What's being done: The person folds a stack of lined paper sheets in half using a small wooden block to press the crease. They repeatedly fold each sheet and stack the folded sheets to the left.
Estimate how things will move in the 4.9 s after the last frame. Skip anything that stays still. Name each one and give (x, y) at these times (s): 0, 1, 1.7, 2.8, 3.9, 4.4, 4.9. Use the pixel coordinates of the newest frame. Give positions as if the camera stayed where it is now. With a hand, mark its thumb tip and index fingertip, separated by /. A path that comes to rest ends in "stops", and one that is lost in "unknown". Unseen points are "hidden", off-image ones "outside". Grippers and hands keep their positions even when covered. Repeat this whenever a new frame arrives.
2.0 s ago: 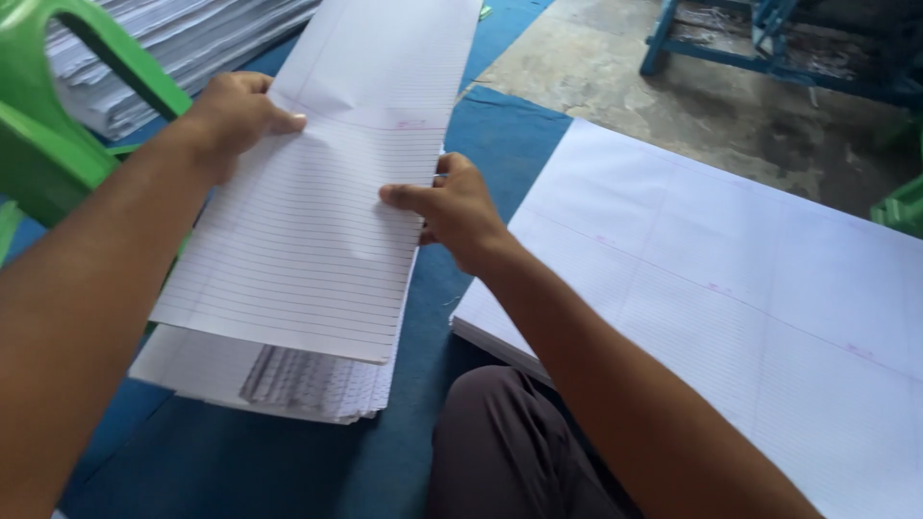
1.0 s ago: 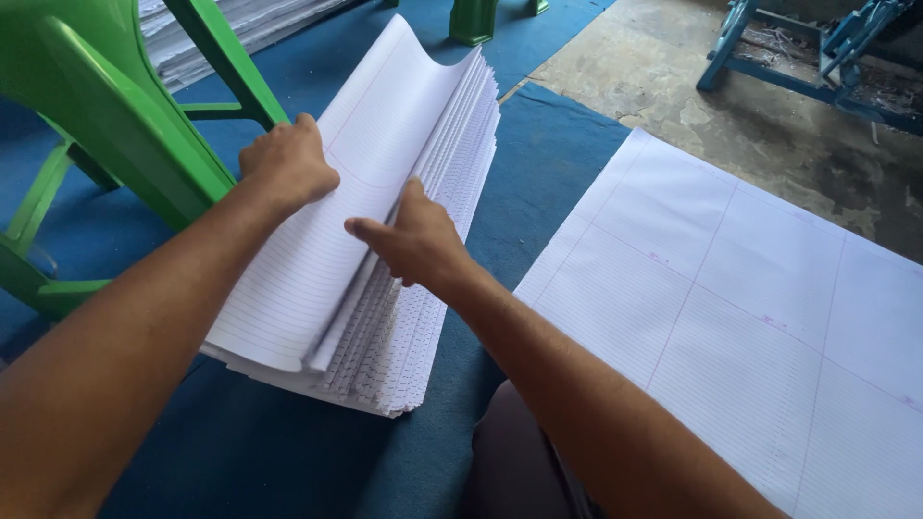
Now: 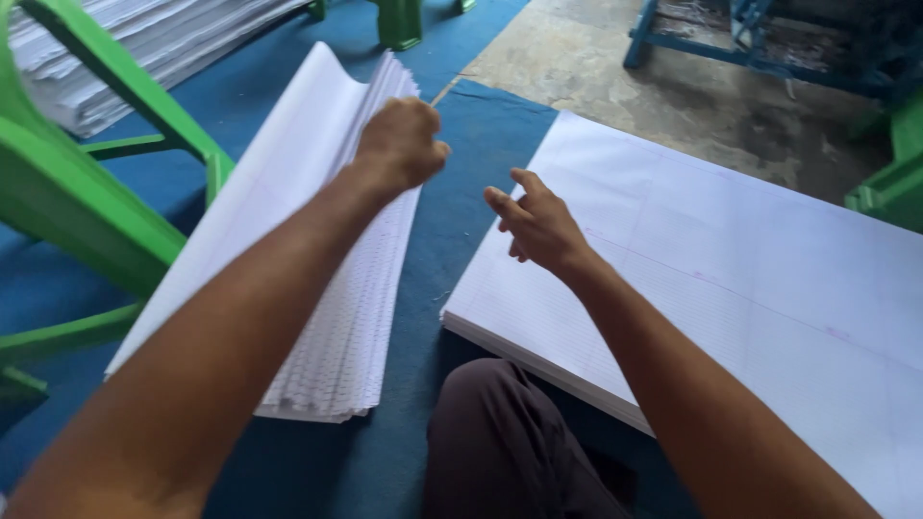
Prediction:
bunch of large lined sheets: (743, 303) (743, 303) (712, 300) (723, 307) (716, 304) stops
left hand: (440, 148)/(429, 144) (715, 349)/(715, 343) (913, 458)/(918, 458) outside outside outside outside
right hand: (491, 190)/(515, 174) (860, 397)/(864, 395) outside outside outside outside outside

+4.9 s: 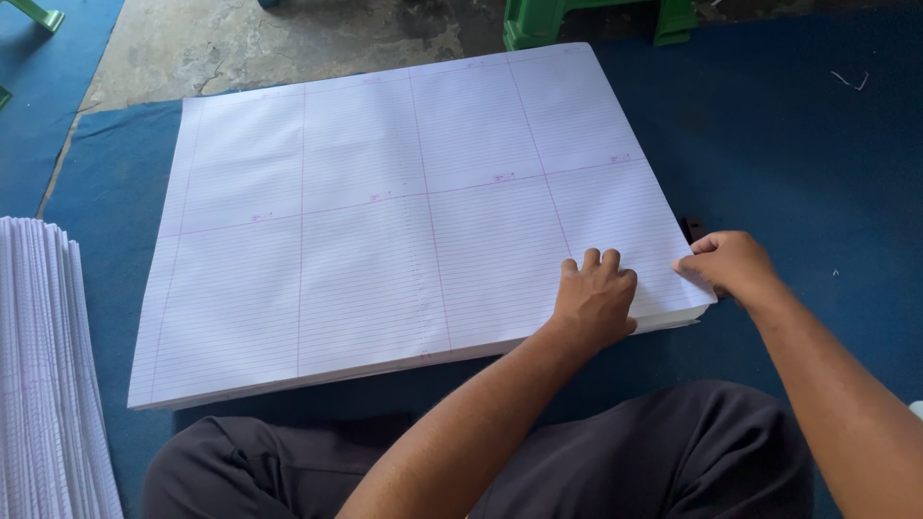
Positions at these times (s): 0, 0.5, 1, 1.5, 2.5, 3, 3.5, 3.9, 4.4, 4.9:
bunch of large lined sheets: (428, 196) (427, 196) (431, 198) (444, 185) (443, 175) (443, 170) stops
left hand: (628, 323)/(621, 289) (643, 330)/(622, 289) (666, 258)/(646, 243) (606, 178)/(608, 190) (537, 128)/(566, 143) (540, 120)/(559, 134) (594, 121)/(560, 130) (592, 127)/(562, 131) (591, 141)/(554, 97) (605, 123)/(590, 126)
right hand: (676, 265)/(689, 256) (679, 261)/(692, 254) (702, 287)/(706, 314) (655, 285)/(674, 298) (659, 301)/(688, 310) stops

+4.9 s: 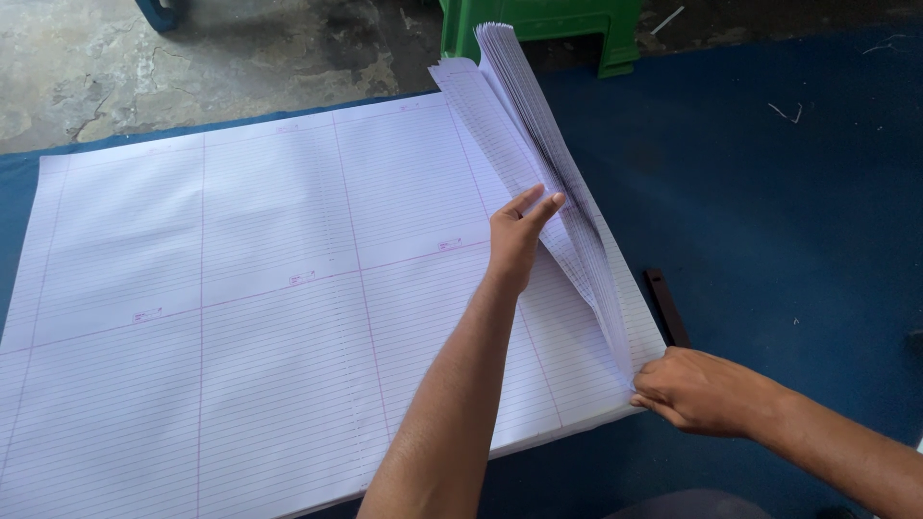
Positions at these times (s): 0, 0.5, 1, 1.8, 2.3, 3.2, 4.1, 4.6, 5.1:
bunch of large lined sheets: (359, 271) (360, 271) (362, 269) (362, 270) (363, 270) (365, 270) (347, 288) (301, 313) (234, 318)
left hand: (561, 196)/(544, 189) (554, 200)/(540, 190) (549, 215)/(516, 172) (560, 196)/(556, 193) (552, 204)/(558, 213) (535, 187)/(509, 172) (514, 215)/(501, 229) (311, 273)/(313, 278) (119, 348)/(115, 345)
right hand: (631, 405)/(666, 418) (633, 403)/(666, 416) (632, 402)/(663, 414) (634, 401)/(664, 413) (633, 408)/(664, 403) (624, 233)/(615, 249) (522, 260)/(531, 263) (299, 325)/(337, 318) (300, 333)/(343, 261)

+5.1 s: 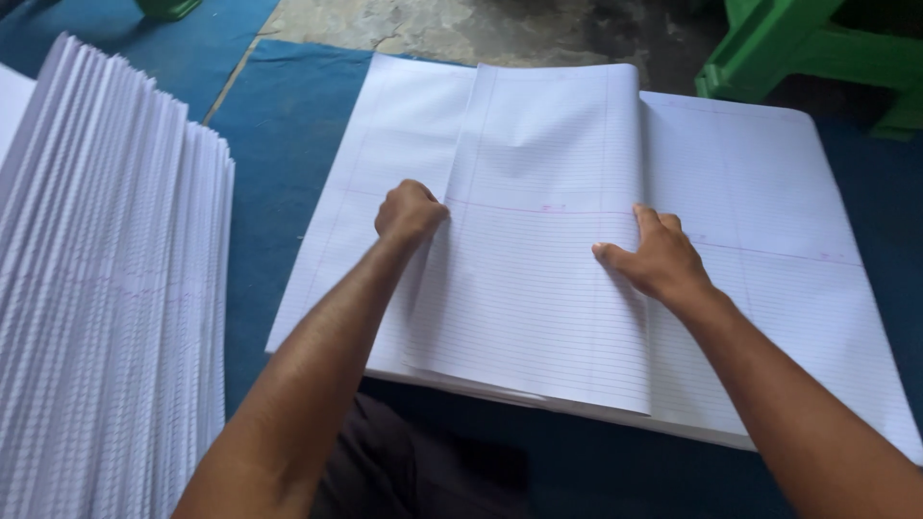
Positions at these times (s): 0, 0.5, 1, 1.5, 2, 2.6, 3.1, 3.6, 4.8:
bunch of large lined sheets: (537, 223) (479, 223) (459, 218) (447, 216) (439, 212) (439, 212) (448, 213) (460, 216) (473, 217)
left hand: (442, 213)/(434, 211) (368, 205)/(358, 203) (333, 201)/(323, 203) (323, 200)/(312, 201) (316, 198)/(309, 198) (308, 197)/(307, 194) (396, 230)/(355, 214) (406, 212)/(451, 186) (474, 257)/(492, 189)
right hand: (597, 254)/(643, 210) (532, 255)/(586, 197) (508, 260)/(557, 198) (518, 230)/(552, 193) (532, 214)/(561, 185) (526, 228)/(547, 192) (526, 228)/(534, 206) (694, 239)/(706, 220) (876, 375)/(884, 354)

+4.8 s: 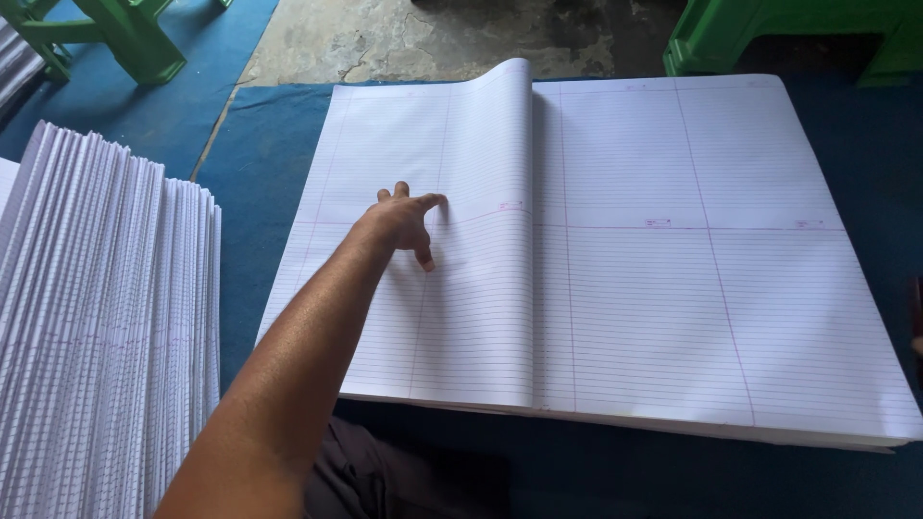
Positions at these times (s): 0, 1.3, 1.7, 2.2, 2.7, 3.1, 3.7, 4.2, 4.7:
bunch of large lined sheets: (425, 231) (412, 231) (413, 227) (410, 214) (405, 209) (405, 218) (401, 227) stops
dark wooden block: (917, 310) (513, 282) (519, 184) (520, 108) (517, 81) (504, 137) (501, 280) (502, 383) (511, 409)
left hand: (429, 269)/(443, 200) (413, 260)/(451, 207) (412, 256)/(450, 205) (411, 249)/(449, 200) (406, 245)/(444, 197) (406, 251)/(446, 201) (407, 258)/(444, 204) stops
right hand: (875, 340)/(883, 316) (526, 298)/(514, 293) (532, 202)/(523, 197) (530, 130)/(526, 117) (528, 106)/(523, 88) (524, 153)/(511, 136) (530, 288)/(507, 280) (556, 393)/(513, 377) (563, 409)/(521, 400)

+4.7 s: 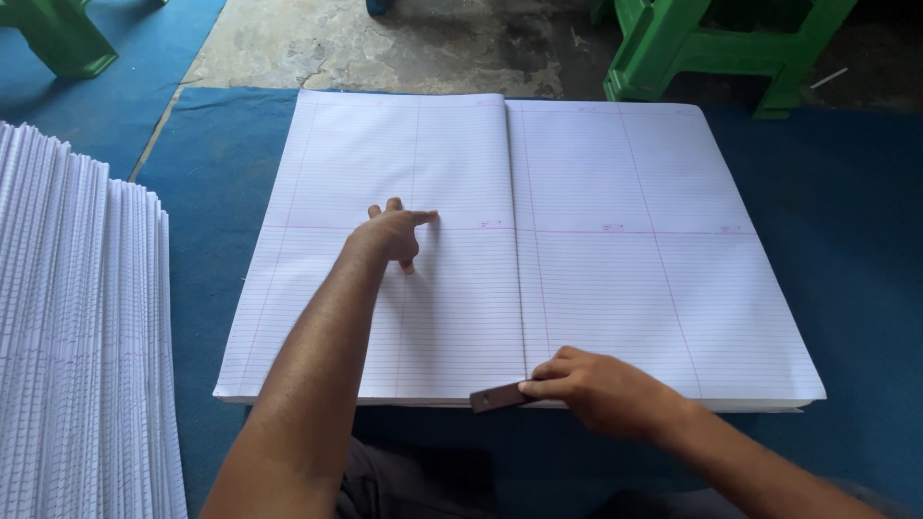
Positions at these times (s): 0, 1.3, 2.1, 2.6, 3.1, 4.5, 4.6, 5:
bunch of large lined sheets: (392, 231) (395, 232) (469, 231) (511, 239) (490, 239) (457, 240) stops
dark wooden block: (515, 394) (661, 262) stops
left hand: (403, 265)/(436, 213) (406, 269)/(415, 209) (345, 244)/(338, 246) (394, 244)/(393, 238) stops
right hand: (561, 391)/(523, 385) (504, 243)/(527, 234) (579, 218)/(583, 226) (566, 215)/(583, 220) (535, 240)/(532, 211) (472, 254)/(491, 211) stops

